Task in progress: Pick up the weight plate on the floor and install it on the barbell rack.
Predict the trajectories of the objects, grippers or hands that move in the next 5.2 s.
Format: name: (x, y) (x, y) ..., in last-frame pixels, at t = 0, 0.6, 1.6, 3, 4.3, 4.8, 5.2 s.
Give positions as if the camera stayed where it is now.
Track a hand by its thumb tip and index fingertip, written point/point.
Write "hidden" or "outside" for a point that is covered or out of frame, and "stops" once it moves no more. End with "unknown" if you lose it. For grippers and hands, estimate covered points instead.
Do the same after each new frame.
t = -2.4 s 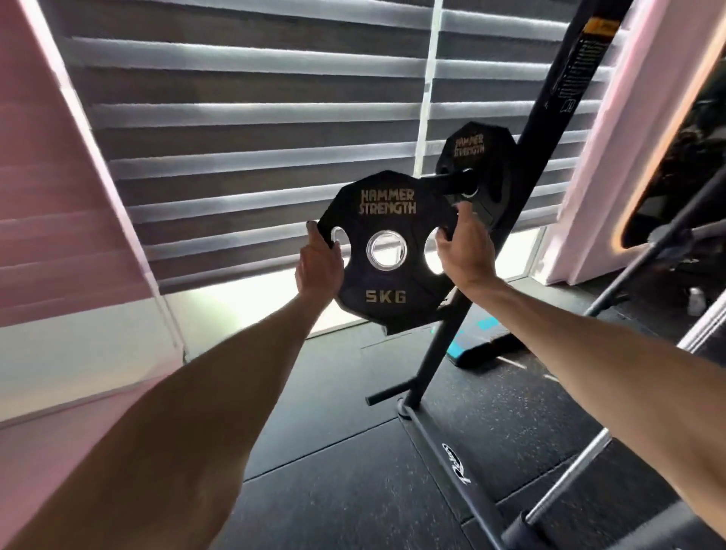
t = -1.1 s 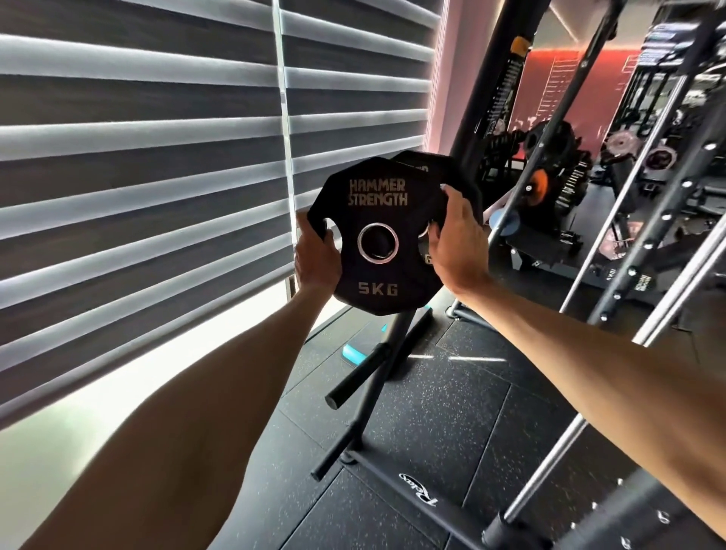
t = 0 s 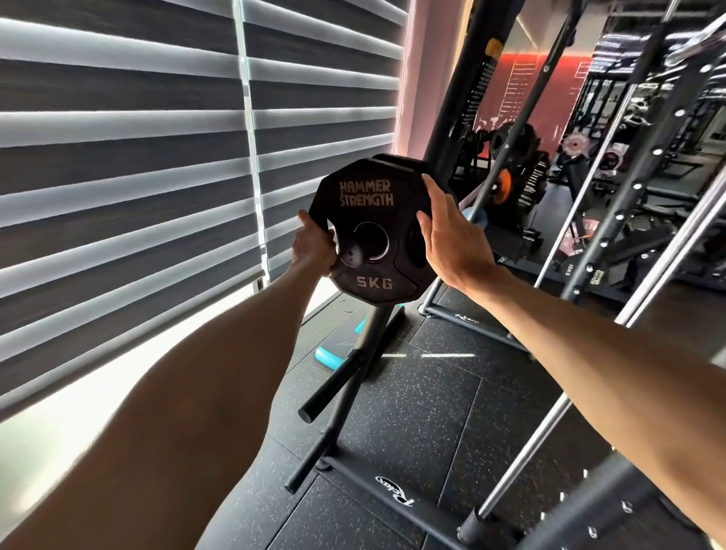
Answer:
black 2.5 kg Hammer Strength plate: hidden hidden (680, 502) (680, 502) (682, 503) (704, 487) outside
left hand: (326, 230)/(308, 222) (410, 214)/(407, 204) outside outside (663, 491)/(649, 484) (681, 472)/(671, 465) outside
right hand: (421, 214)/(431, 177) (502, 252)/(508, 238) outside outside (711, 509)/(717, 511) outside outside

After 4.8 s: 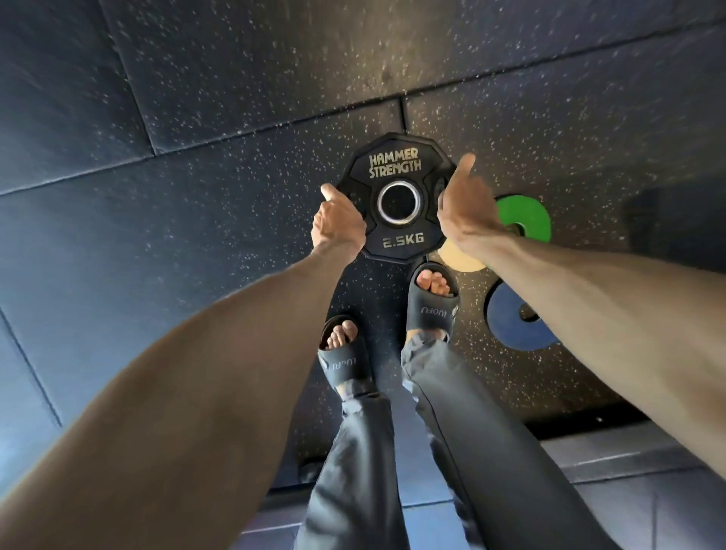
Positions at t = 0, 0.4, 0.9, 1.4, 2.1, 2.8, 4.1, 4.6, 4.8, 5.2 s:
black 2.5 kg Hammer Strength plate: (398, 201) (521, 349) hidden hidden hidden hidden hidden hidden hidden hidden
left hand: (344, 213)/(328, 196) (264, 329)/(188, 240) unknown
right hand: (460, 188)/(470, 165) outside unknown

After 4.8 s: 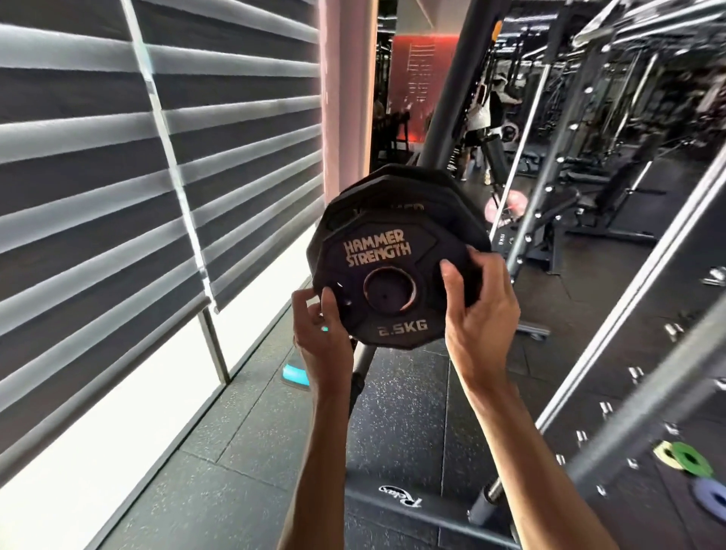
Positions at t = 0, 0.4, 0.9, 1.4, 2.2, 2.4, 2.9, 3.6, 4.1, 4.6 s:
black 2.5 kg Hammer Strength plate: (388, 287) (386, 281) (351, 261) stops
left hand: (325, 291)/(325, 301) (324, 297)/(319, 297) (652, 369)/(648, 360) outside outside outside outside (710, 437)/(708, 438) (688, 470)/(697, 462) (700, 467)/(707, 462)
right hand: (450, 263)/(464, 260) (460, 267)/(472, 257) (725, 392)/(707, 390) outside outside outside outside outside (693, 488)/(717, 493) (702, 497)/(718, 499)

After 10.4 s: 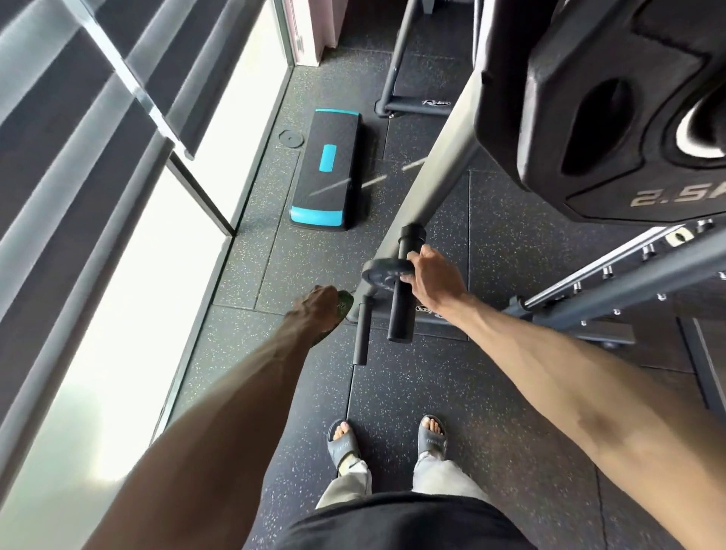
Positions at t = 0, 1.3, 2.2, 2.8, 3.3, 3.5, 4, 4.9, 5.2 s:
blue Rogue plate: (389, 273) (409, 264) stops
green Rogue plate: (337, 310) (404, 333) (403, 288) stops
left hand: (328, 310)/(330, 301) (395, 331)/(398, 318) (519, 285)/(511, 281) outside outside outside outside outside outside
right hand: (407, 272)/(412, 259) (435, 331)/(430, 320) (511, 300)/(517, 296) outside outside outside outside outside outside

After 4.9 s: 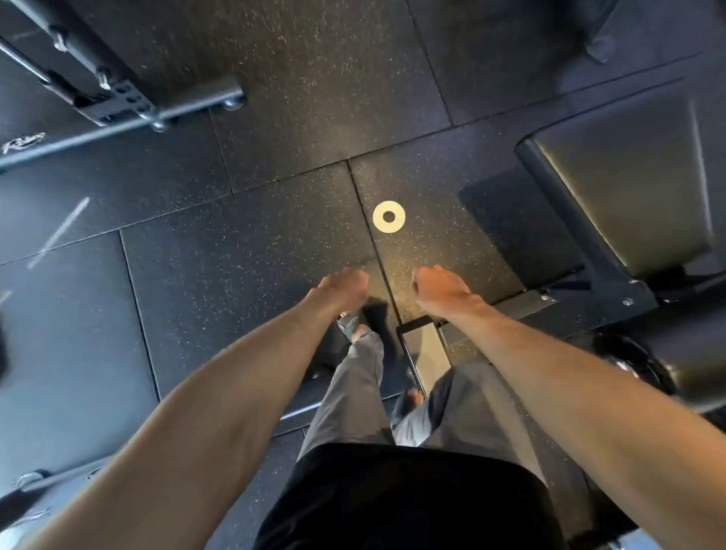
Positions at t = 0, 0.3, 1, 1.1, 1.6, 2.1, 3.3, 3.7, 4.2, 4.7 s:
small pale yellow Rogue plate: (389, 217) (389, 217) (389, 216) (389, 218) (391, 221) (359, 154) outside outside outside outside
left hand: (355, 287)/(356, 293) (360, 228)/(362, 235) (380, 218)/(371, 213) (384, 218)/(368, 211) (385, 216)/(373, 210) (351, 144)/(328, 139) outside outside outside outside
right hand: (420, 282)/(417, 287) (415, 221)/(415, 226) (399, 207)/(402, 200) (395, 210)/(402, 199) (396, 210)/(400, 204) (364, 134)/(375, 127) outside outside outside outside

